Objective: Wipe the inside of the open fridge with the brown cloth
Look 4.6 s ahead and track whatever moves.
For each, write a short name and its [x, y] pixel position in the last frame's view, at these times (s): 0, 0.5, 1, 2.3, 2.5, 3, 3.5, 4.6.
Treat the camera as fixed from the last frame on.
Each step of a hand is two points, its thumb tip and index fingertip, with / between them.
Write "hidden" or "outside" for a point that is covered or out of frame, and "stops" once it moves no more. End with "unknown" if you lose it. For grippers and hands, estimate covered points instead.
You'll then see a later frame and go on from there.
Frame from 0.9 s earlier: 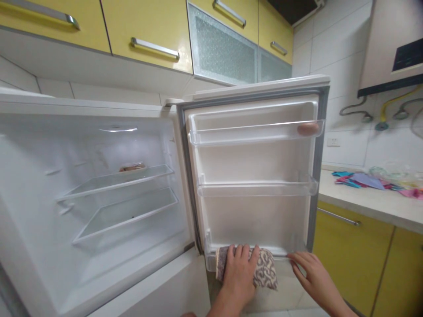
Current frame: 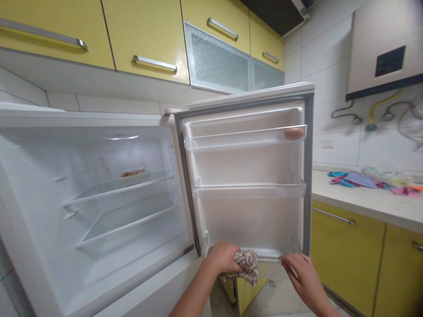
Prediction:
brown patterned cloth: [241, 265] [268, 265] [235, 262] [286, 274] [265, 274] [224, 237] [232, 258] [227, 254]
left hand: [243, 276]/[238, 258] [277, 277]/[263, 261] [237, 272]/[230, 258] [290, 289]/[278, 267] [267, 285]/[259, 265] [220, 240]/[223, 234] [234, 264]/[237, 255] [232, 256]/[229, 252]
right hand: [282, 264]/[278, 261] [286, 265]/[280, 256] [286, 266]/[281, 258] [303, 270]/[296, 254] [303, 272]/[297, 256] [301, 269]/[295, 254] [302, 270]/[295, 255] [302, 273]/[294, 257]

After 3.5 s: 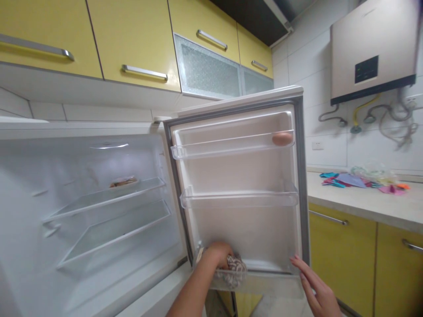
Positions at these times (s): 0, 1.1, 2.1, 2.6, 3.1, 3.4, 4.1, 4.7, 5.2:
brown patterned cloth: [228, 269] [222, 266] [218, 237] [216, 221] [268, 224] [256, 226] [215, 228] [265, 223] [268, 238]
left hand: [230, 277]/[233, 267] [228, 268]/[225, 263] [215, 245]/[223, 236] [209, 229]/[220, 212] [273, 228]/[279, 219] [261, 238]/[263, 234] [215, 233]/[223, 230] [271, 230]/[279, 219] [274, 255]/[273, 253]

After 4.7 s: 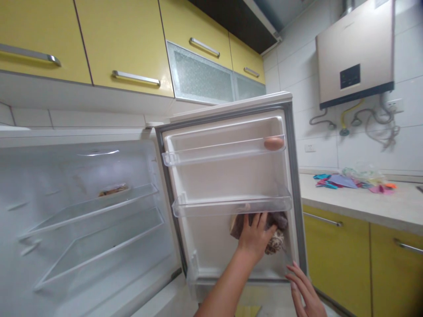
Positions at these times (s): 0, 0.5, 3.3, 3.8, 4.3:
brown patterned cloth: [261, 229] [265, 245] hidden [162, 298] outside
white upper fridge door: [229, 199] [231, 197] [239, 197] stops
left hand: [267, 237]/[274, 225] [271, 263]/[270, 261] unknown

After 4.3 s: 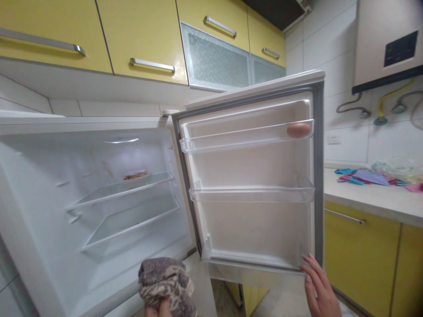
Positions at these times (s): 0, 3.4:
brown patterned cloth: [165, 284] [256, 282]
left hand: [168, 290]/[163, 283] [247, 276]/[248, 276]
right hand: [305, 279]/[298, 269] [252, 281]/[248, 271]

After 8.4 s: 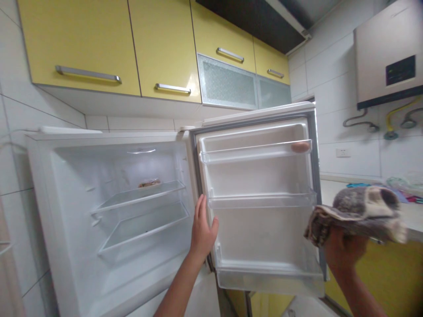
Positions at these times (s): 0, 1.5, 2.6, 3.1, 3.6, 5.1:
brown patterned cloth: [357, 216] [259, 202] [270, 207] [226, 208] [274, 205] [286, 202]
left hand: [215, 218]/[208, 198] [208, 217]/[202, 201] [208, 214]/[212, 193] [203, 217]/[212, 195] [203, 219]/[211, 194] [205, 221]/[211, 195]
right hand: [321, 216]/[325, 207] [260, 213]/[249, 199] [265, 203]/[269, 202] [222, 203]/[223, 202] [272, 199]/[276, 197] [287, 197]/[295, 201]

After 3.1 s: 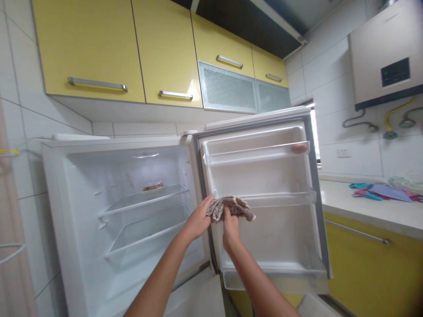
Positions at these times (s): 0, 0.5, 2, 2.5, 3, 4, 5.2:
brown patterned cloth: [230, 209] [276, 205] [288, 201] [233, 211] [308, 214] hidden [223, 186]
white upper fridge door: [261, 199] [260, 199] [261, 200] [261, 200] [260, 200] [259, 199] [253, 196]
left hand: [208, 218]/[216, 196] [208, 220]/[215, 195] [209, 221]/[214, 196] [208, 220]/[215, 196] [210, 221]/[213, 196] [210, 220]/[213, 196] [215, 204]/[219, 198]
right hand: [225, 203]/[226, 203] [275, 198]/[279, 197] [289, 196]/[297, 200] [229, 199]/[218, 196] [304, 207]/[315, 207] unknown

